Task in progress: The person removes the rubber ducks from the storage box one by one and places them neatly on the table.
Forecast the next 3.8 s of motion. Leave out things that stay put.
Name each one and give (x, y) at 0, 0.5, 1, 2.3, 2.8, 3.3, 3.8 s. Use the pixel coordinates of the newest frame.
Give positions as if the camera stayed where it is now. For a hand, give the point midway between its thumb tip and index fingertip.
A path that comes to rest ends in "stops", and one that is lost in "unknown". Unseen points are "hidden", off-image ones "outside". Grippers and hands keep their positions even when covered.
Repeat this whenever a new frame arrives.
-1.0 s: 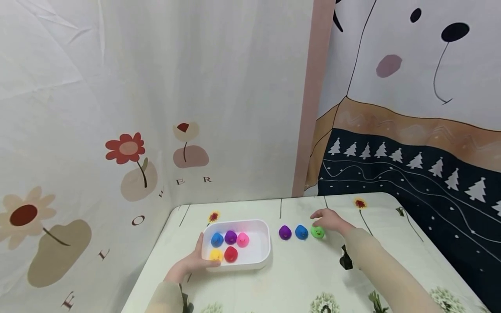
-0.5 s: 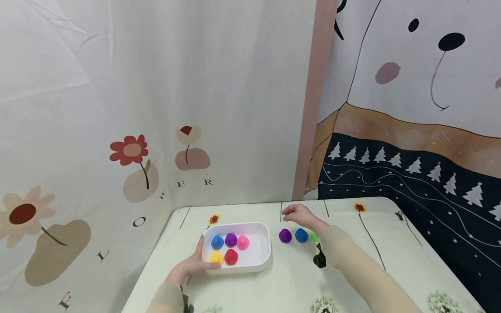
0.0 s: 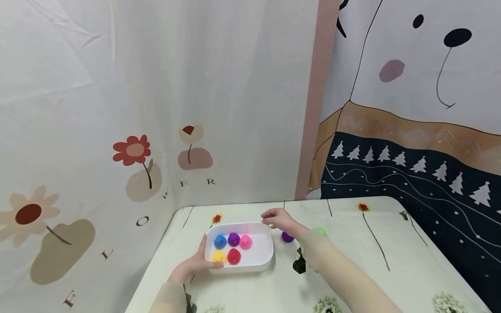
right hand: (255, 220) (241, 225) (239, 231) (238, 242) stops

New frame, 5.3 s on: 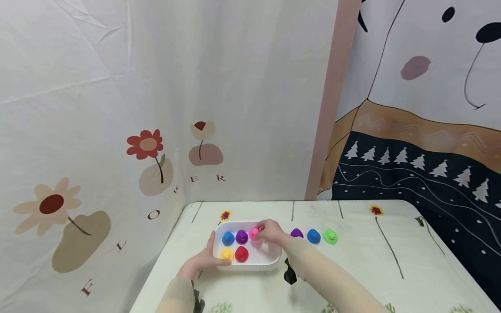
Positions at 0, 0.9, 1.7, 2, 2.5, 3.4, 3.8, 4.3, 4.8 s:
pink rubber duck: (254, 234) (264, 229) (292, 223) (303, 223) (325, 221) (346, 232) (350, 236) stops
right hand: (247, 235) (257, 230) (286, 223) (297, 222) (320, 221) (342, 233) (345, 236) (345, 237) (330, 223)

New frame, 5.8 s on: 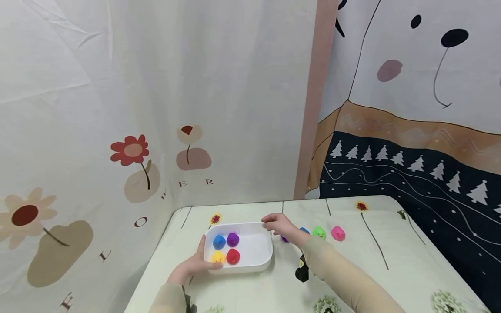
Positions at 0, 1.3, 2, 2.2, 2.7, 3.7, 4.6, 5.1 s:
red rubber duck: (233, 256) (233, 256) (232, 257) (233, 257) (233, 256) (239, 246) (250, 239) (261, 237)
right hand: (255, 224) (224, 252) (223, 256) (223, 257) (224, 258) (230, 248) (244, 242) (254, 239)

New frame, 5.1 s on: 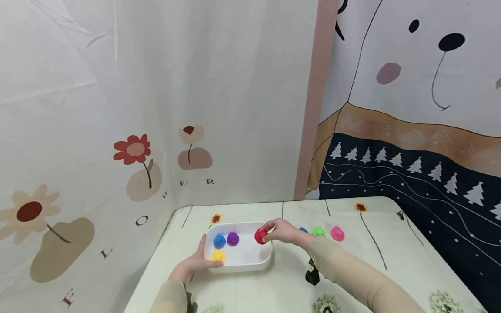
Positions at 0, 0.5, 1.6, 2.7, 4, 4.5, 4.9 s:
red rubber duck: (261, 236) (273, 234) (287, 243) (289, 252) stops
right hand: (255, 237) (266, 236) (281, 245) (281, 253) (282, 252) (278, 242) (262, 233)

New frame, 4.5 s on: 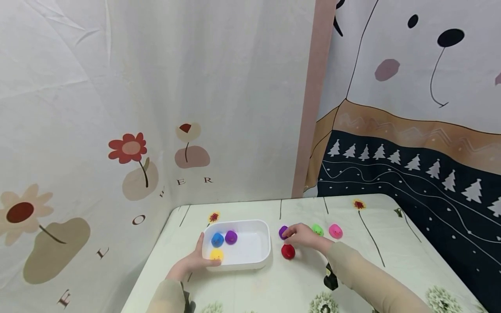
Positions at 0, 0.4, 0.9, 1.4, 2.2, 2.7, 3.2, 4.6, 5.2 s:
yellow rubber duck: (217, 255) (217, 255) (217, 255) (217, 255) (217, 255) (217, 255) (215, 257) (224, 252) (232, 247)
right hand: (276, 240) (260, 232) (242, 231) (233, 233) (219, 245) (213, 251) (209, 256) (216, 252) (225, 248)

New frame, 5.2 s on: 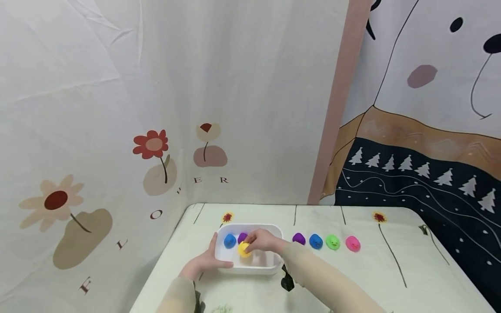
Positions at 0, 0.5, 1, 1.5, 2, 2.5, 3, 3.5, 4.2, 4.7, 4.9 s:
yellow rubber duck: (244, 250) (251, 247) (259, 245) (270, 241) (284, 241) (298, 244) (308, 246) (317, 253) (320, 259) stops
right hand: (237, 250) (244, 247) (252, 245) (264, 241) (278, 241) (292, 244) (303, 247) (312, 251) (314, 258) (314, 259) (313, 251)

